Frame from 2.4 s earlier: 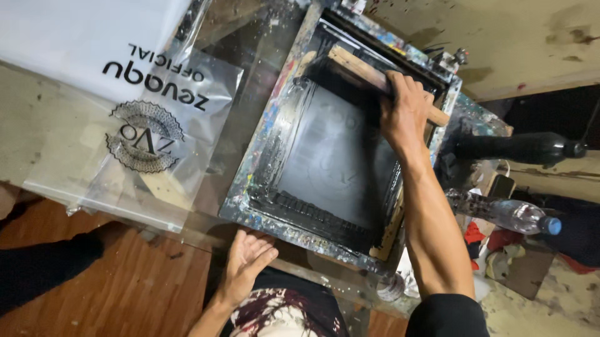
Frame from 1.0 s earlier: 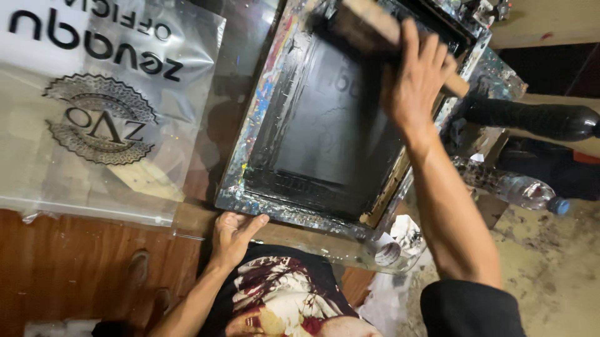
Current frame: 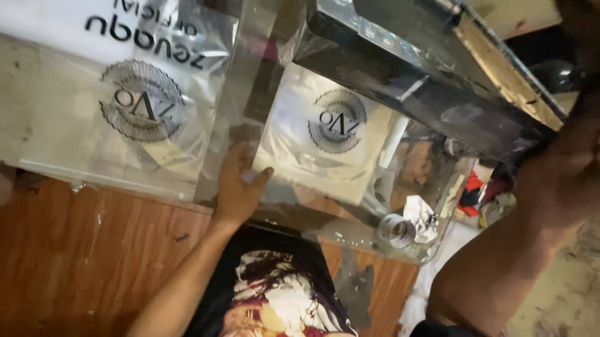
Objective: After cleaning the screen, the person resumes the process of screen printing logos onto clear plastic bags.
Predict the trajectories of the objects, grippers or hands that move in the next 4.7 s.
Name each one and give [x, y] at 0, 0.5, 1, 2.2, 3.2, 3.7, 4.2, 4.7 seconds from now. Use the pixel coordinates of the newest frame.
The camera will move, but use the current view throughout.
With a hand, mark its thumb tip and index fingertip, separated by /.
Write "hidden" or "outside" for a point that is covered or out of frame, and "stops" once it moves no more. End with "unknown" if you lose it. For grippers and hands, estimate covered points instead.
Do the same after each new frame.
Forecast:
wooden squeegee: [492, 47] outside outside outside [574, 62] [468, 146] [368, 182] [368, 103]
paint-splattered screen printing frame: [400, 81] [457, 65] [486, 76] [448, 59] [416, 74] [394, 81] [357, 100] [351, 96]
clear plastic bag with logo: [328, 131] [336, 129] [336, 125] [339, 136] [252, 115] [89, 123] [90, 137] hidden
left hand: [273, 173]/[251, 146] [269, 163]/[268, 160] [267, 169]/[262, 164] [285, 176]/[285, 170] [151, 144]/[153, 142] outside [289, 222]/[268, 209] [282, 217]/[266, 205]

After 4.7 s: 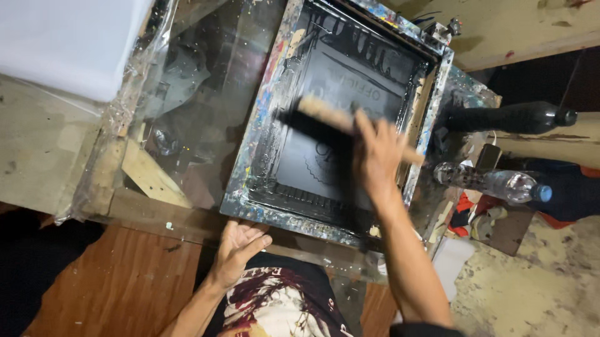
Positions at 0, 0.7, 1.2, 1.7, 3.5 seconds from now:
wooden squeegee: [354, 133] [336, 185] [350, 134] [375, 55] [578, 102]
paint-splattered screen printing frame: [339, 122] [341, 121] [344, 122] [338, 119] [435, 104]
left hand: [267, 245]/[252, 230] [259, 223]/[248, 217] [261, 226]/[254, 225] [261, 222]/[260, 231] [247, 186]/[250, 180]
right hand: [360, 143]/[360, 114] [331, 206]/[332, 172] [345, 156]/[349, 124] [370, 80]/[379, 36] [590, 180]/[566, 182]

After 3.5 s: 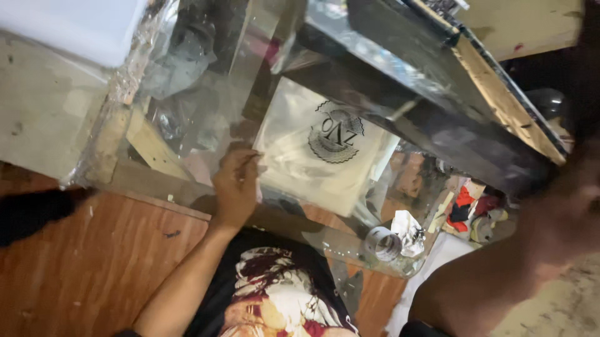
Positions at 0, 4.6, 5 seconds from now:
wooden squeegee: [581, 84] [476, 179] [391, 135]
paint-splattered screen printing frame: [441, 89] [394, 90] [352, 106]
left hand: [255, 165]/[257, 160] [253, 155]/[253, 141] [273, 230]/[250, 227]
right hand: [592, 160]/[568, 163] [493, 206]/[538, 184] [401, 156]/[407, 132]

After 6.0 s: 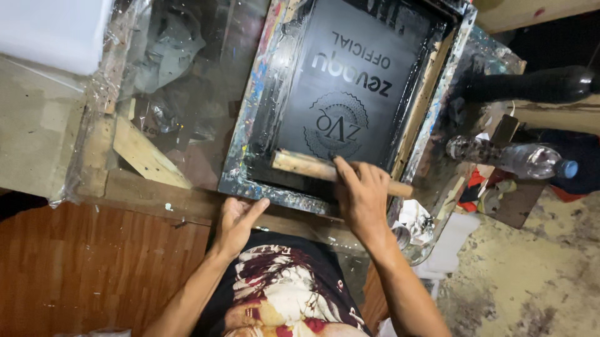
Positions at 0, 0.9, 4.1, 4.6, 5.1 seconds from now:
wooden squeegee: [339, 174] [364, 77] outside outside outside
paint-splattered screen printing frame: [347, 94] [346, 96] [425, 77] [427, 74] [411, 68]
left hand: [262, 213]/[259, 214] [268, 207]/[266, 212] [257, 88]/[293, 84] [247, 71]/[261, 64] [230, 90]/[221, 124]
right hand: [342, 190]/[337, 167] [361, 103]/[366, 62] outside outside outside

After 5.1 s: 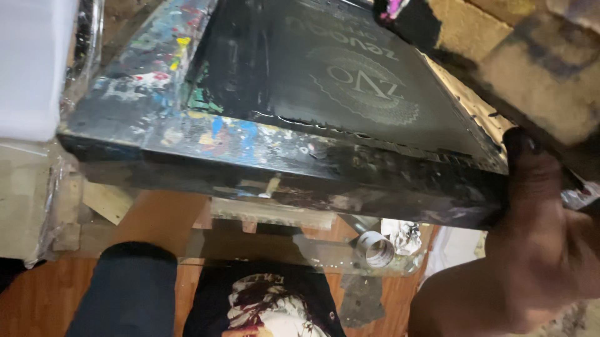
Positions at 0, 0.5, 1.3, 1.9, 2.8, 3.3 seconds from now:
wooden squeegee: [516, 66] [397, 195] [331, 17] [304, 184] [310, 143] [314, 41]
paint-splattered screen printing frame: [319, 94] [323, 102] [298, 112] [307, 116] [308, 115] [294, 118]
left hand: [196, 125]/[191, 158] [224, 231]/[237, 222] [239, 251]/[226, 253] [238, 248]/[230, 237] [240, 233]/[236, 229] [236, 233]/[231, 246]
right hand: [536, 143]/[578, 139] [442, 210]/[470, 190] [333, 48]/[330, 16] [311, 193]/[304, 179] [314, 162]/[306, 132] [322, 70]/[316, 23]

